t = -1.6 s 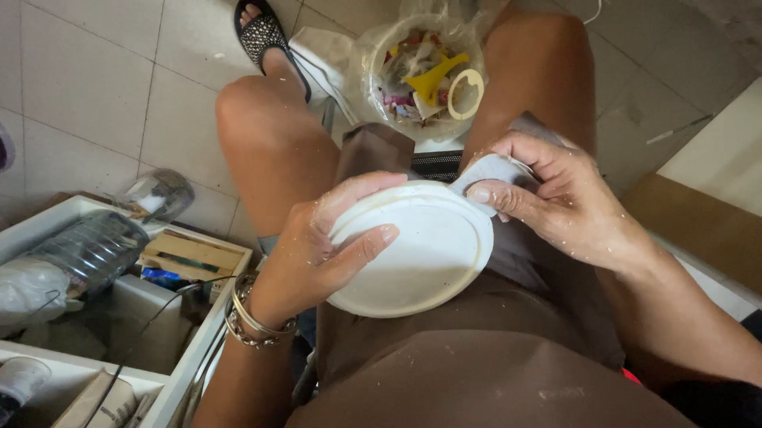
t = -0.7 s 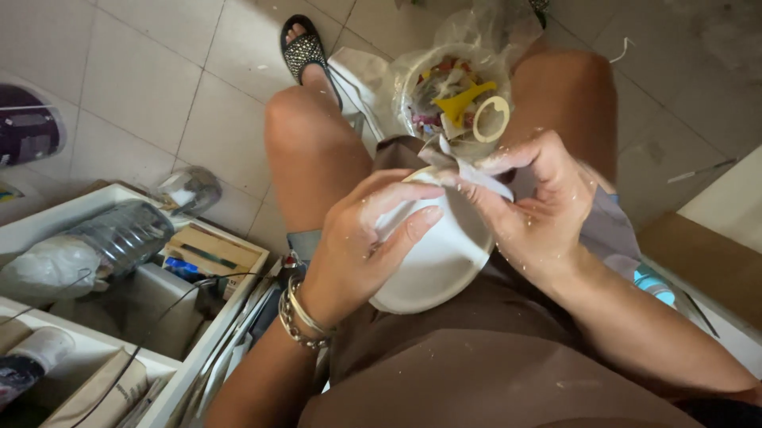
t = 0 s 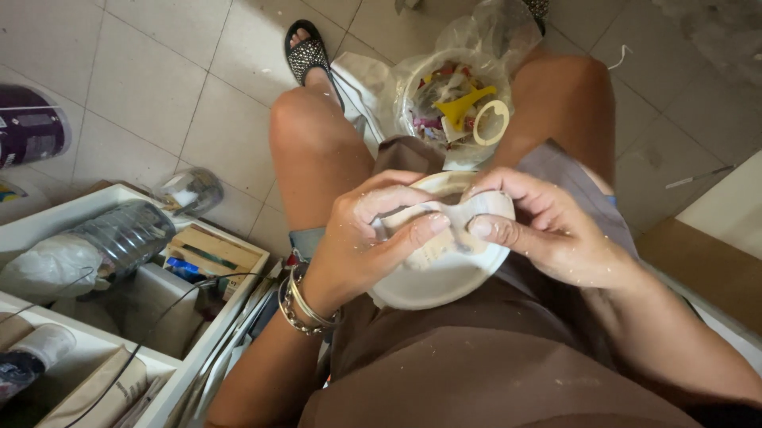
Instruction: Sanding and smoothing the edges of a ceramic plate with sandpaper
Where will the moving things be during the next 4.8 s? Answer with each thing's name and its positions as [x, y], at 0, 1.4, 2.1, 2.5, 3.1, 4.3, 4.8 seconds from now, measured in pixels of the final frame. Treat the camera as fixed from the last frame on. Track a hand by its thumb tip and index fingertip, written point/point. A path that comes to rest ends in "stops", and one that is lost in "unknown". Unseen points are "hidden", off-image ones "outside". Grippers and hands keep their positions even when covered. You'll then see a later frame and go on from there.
white ceramic plate: [438, 244] [457, 244] [456, 238] [453, 235] [450, 241] [446, 254] [462, 260]
small folded sandpaper piece: [419, 233] [422, 230] [432, 215] [418, 207] [428, 220] [531, 206] [513, 202]
larger gray sandpaper sheet: [482, 219] outside stops
left hand: [436, 223]/[436, 203] [411, 215]/[427, 211] [422, 225]/[431, 206] [411, 220]/[427, 193] [431, 231]/[434, 217] [421, 246]/[407, 191] [454, 234]/[452, 202]

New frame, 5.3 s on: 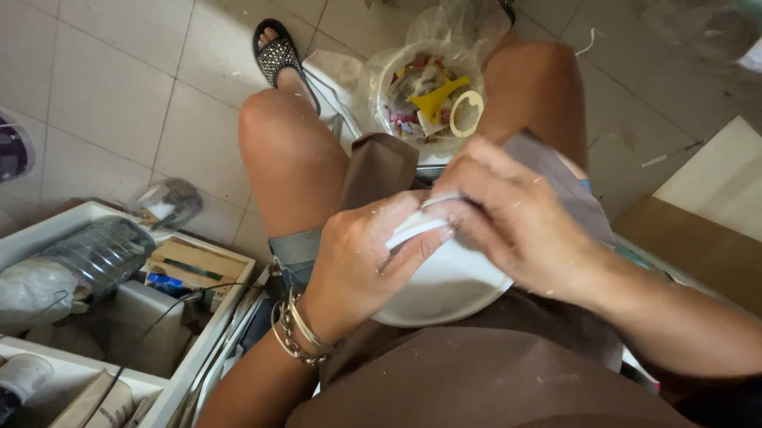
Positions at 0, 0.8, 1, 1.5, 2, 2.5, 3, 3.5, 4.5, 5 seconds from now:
white ceramic plate: [438, 259] [439, 261] [439, 261] [436, 262] [435, 260] [430, 259] [421, 258] [417, 256] [449, 251] [446, 248]
small folded sandpaper piece: [442, 201] [449, 204] [451, 205] [470, 204] [425, 218] [490, 197] [496, 203] [502, 217] [494, 181] [522, 189]
left hand: [443, 231]/[434, 204] [439, 235]/[434, 206] [440, 232]/[435, 201] [435, 236]/[433, 206] [435, 234]/[428, 207] [421, 229]/[421, 202] [402, 228]/[400, 206] [383, 234]/[377, 214] [414, 245]/[395, 247] [403, 251]/[389, 249]
right hand: [454, 206]/[442, 198] [448, 211]/[439, 200] [450, 205]/[444, 201] [454, 209]/[441, 202] [442, 207]/[416, 209] [479, 203]/[486, 198] [480, 202]/[488, 205] [491, 218]/[499, 220] [476, 191]/[463, 178] [502, 200]/[508, 195]

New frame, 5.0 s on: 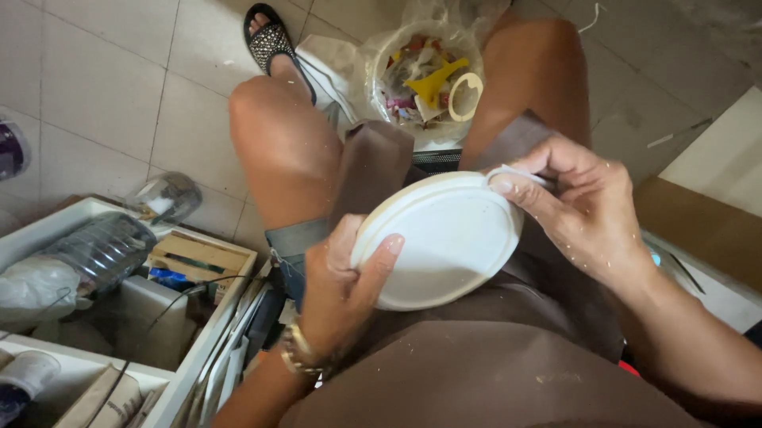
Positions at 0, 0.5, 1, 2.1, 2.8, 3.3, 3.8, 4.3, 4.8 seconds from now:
white ceramic plate: [438, 240] [422, 252] [420, 256] [404, 255] [432, 257] [424, 257] [424, 250] [426, 239] [420, 240]
small folded sandpaper piece: [516, 177] [465, 186] [421, 198] [459, 189] [487, 214] [489, 216] [479, 205] [500, 182] [489, 184]
left hand: [394, 244]/[381, 242] [417, 233]/[400, 222] [412, 234]/[399, 228] [377, 231]/[369, 230] [423, 254]/[414, 228] [416, 253]/[407, 235] [414, 247]/[403, 231] [394, 235]/[384, 221] [407, 235]/[391, 229]
right hand: [495, 189]/[501, 183] [454, 197]/[437, 187] [425, 205]/[405, 192] [441, 197]/[441, 194] [473, 222]/[464, 213] [472, 220]/[465, 210] [464, 215]/[462, 208] [480, 196]/[486, 189] [466, 197]/[463, 188]

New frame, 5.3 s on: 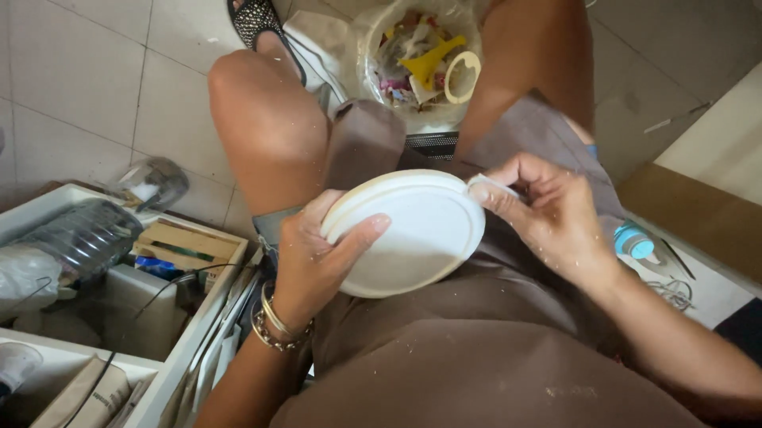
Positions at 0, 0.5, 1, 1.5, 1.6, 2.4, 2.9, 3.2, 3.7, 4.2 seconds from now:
white ceramic plate: [404, 233] [411, 233] [393, 232] [394, 231] [396, 234] [392, 231] [437, 249] [447, 283] [447, 279] [435, 254]
small folded sandpaper piece: [493, 188] [446, 159] [487, 199] [480, 186] [479, 188] [503, 178] [502, 147] [488, 177] [486, 175] [581, 152]
left hand: [382, 220]/[368, 214] [404, 226]/[386, 201] [372, 212]/[359, 213] [376, 216]/[363, 212] [380, 217]/[368, 209] [374, 218]/[365, 209] [390, 248]/[371, 193] [423, 267]/[430, 214] [431, 256]/[443, 215] [383, 236]/[369, 174]
right hand: [474, 191]/[479, 189] [425, 175]/[434, 172] [473, 204]/[479, 207] [463, 190]/[467, 191] [461, 191]/[467, 192] [497, 182]/[499, 180] [511, 199]/[472, 158] [479, 249]/[462, 197] [476, 242]/[459, 197] [572, 156]/[615, 104]

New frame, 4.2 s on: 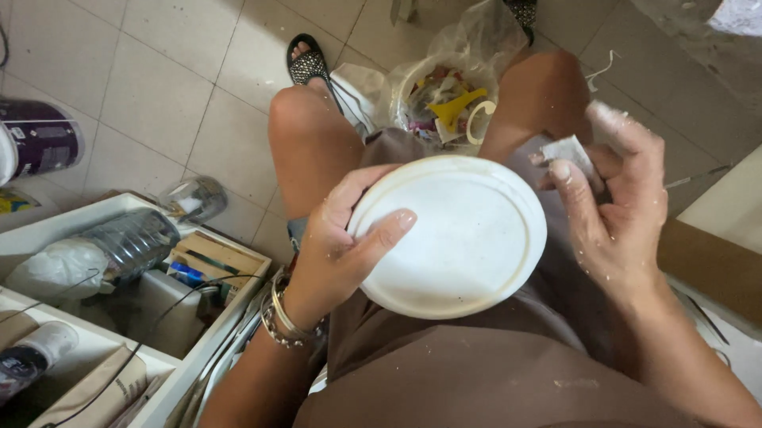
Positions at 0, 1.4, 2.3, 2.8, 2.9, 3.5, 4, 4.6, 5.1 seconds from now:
white ceramic plate: [446, 237] [377, 147] [365, 175] [358, 173] [356, 171] [356, 176] [374, 178] [378, 183] [381, 183]
small folded sandpaper piece: [569, 163] [535, 143] [413, 190] [379, 192] [381, 185] [364, 175] [353, 178] [361, 188] [367, 195]
left hand: [406, 215]/[398, 170] [331, 197]/[303, 165] [342, 169]/[330, 159] [332, 188]/[301, 162] [334, 216]/[320, 198] [319, 189]/[316, 168] [324, 195]/[333, 195] stops
right hand: [563, 167]/[593, 125] [522, 155]/[541, 127] [411, 196]/[411, 178] [375, 189]/[390, 178] [380, 180]/[394, 170] [367, 181]/[363, 176] [364, 195]/[347, 179] [378, 201]/[357, 188] [381, 215]/[360, 197]

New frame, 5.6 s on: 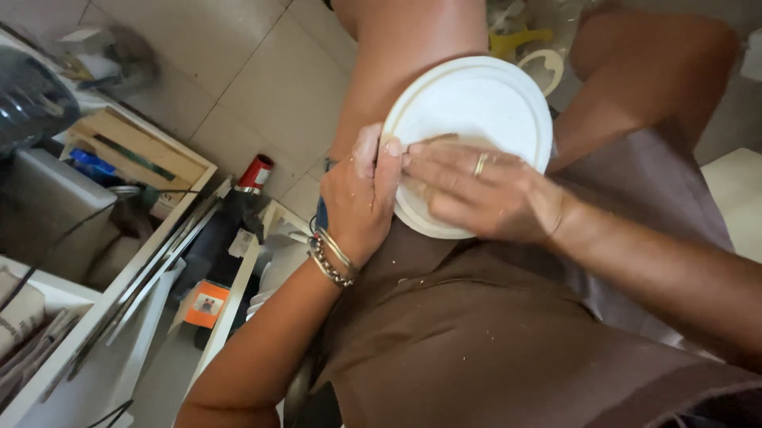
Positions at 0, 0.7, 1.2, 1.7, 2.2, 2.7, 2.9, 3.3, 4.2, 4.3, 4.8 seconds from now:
small folded sandpaper piece: [431, 147] [422, 160] [443, 132] [434, 135] [425, 159] [434, 170] [440, 160] [461, 115] [443, 134] [432, 160] [427, 151]
left hand: [392, 143]/[390, 143] [393, 142]/[394, 134] [394, 143]/[390, 138] [395, 143]/[393, 137] [398, 142]/[396, 129] [401, 138]/[399, 123] [400, 136]/[398, 124] [396, 142]/[392, 131] [397, 140]/[395, 126] [399, 142]/[396, 127] [396, 139]/[394, 137]
right hand: [440, 186]/[429, 175] [440, 161]/[435, 163] [446, 125]/[430, 107] [460, 143]/[437, 132] [458, 140]/[445, 125] [461, 162]/[439, 148] [469, 155]/[450, 140] [471, 129]/[461, 108] [450, 150]/[431, 133] [443, 161]/[428, 151] [450, 161]/[432, 140]

